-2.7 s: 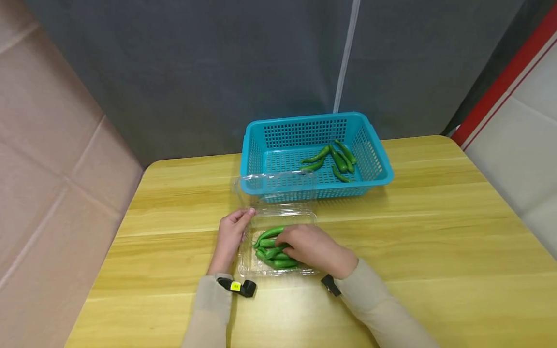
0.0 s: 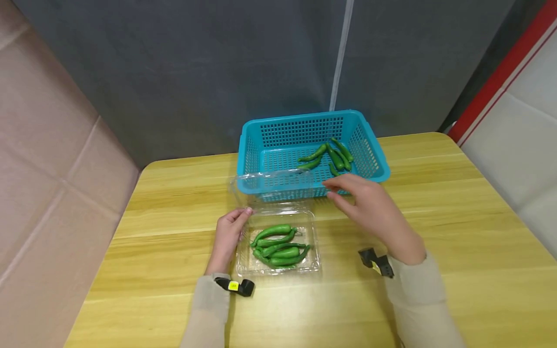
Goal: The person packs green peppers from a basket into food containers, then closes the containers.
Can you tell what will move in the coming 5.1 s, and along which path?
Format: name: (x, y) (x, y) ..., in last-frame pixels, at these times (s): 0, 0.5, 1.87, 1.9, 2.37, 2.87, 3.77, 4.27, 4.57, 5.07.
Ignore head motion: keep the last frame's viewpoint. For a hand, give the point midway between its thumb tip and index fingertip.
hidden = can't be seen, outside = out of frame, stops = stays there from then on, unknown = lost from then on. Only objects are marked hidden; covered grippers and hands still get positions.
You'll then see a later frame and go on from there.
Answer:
long thin green pepper: (333, 171) (333, 171) (333, 171) (333, 171) (333, 171) (333, 170) (333, 168) (333, 160) (330, 155) (320, 150)
right hand: (326, 193) (335, 184) (340, 167) (341, 167) (347, 178) unknown

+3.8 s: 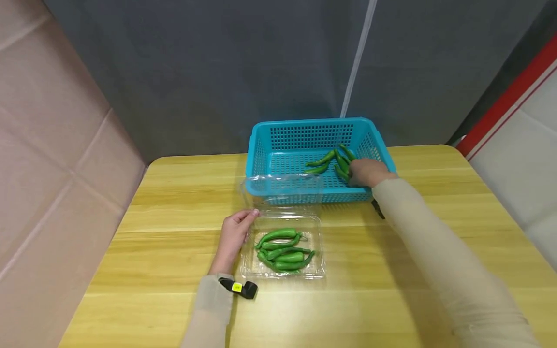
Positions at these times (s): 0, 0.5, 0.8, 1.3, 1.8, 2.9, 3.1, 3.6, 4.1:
long thin green pepper: (342, 174) (343, 166) (340, 160) (331, 156) (317, 163) (297, 193) (292, 197) (280, 216) (275, 230)
right hand: (353, 183) (349, 172) (346, 170) (337, 171) (325, 182) (304, 209) (300, 213) (291, 225) (286, 236)

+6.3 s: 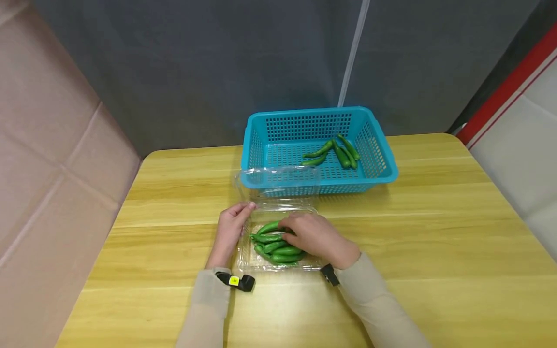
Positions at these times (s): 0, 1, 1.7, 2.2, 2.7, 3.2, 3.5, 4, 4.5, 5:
right hand: (279, 234) (292, 218) (313, 196) (344, 172) (346, 162) (347, 162) (347, 160) (342, 160) (341, 167) (346, 176)

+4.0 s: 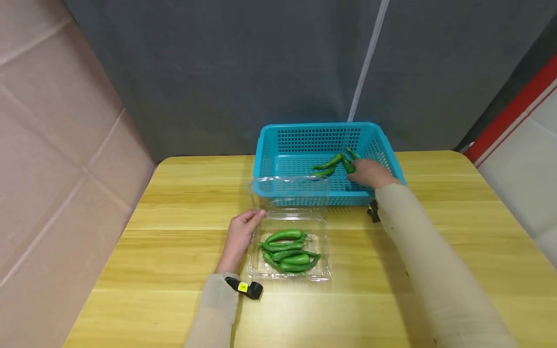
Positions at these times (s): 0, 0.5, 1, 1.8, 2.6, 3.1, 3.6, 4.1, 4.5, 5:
thick green pepper: (349, 165) (349, 166) (344, 173) (344, 177) (346, 159) (342, 154) (334, 156) (332, 165) (328, 175) (319, 189)
right hand: (351, 171) (349, 178) (354, 187) (356, 186) (354, 168) (351, 161) (344, 164) (342, 176) (338, 187) (328, 197)

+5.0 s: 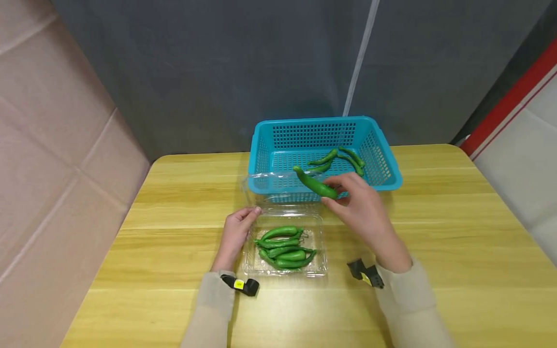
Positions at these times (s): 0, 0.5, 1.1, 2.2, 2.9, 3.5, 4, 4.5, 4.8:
thick green pepper: (314, 185) (304, 203) (292, 217) (280, 235) stops
right hand: (323, 193) (314, 209) (301, 222) (289, 236) (287, 233) (289, 232) (297, 222) (319, 210) (329, 203)

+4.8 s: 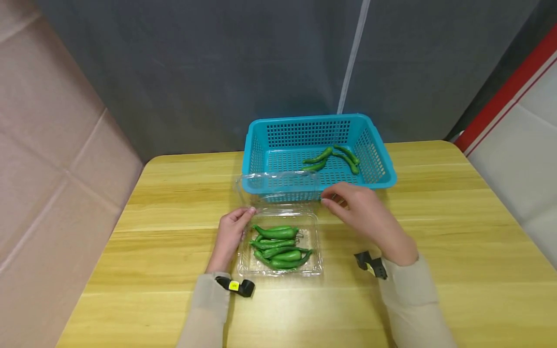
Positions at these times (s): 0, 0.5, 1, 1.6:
right hand: (322, 202) (350, 170) (357, 143) (350, 150)

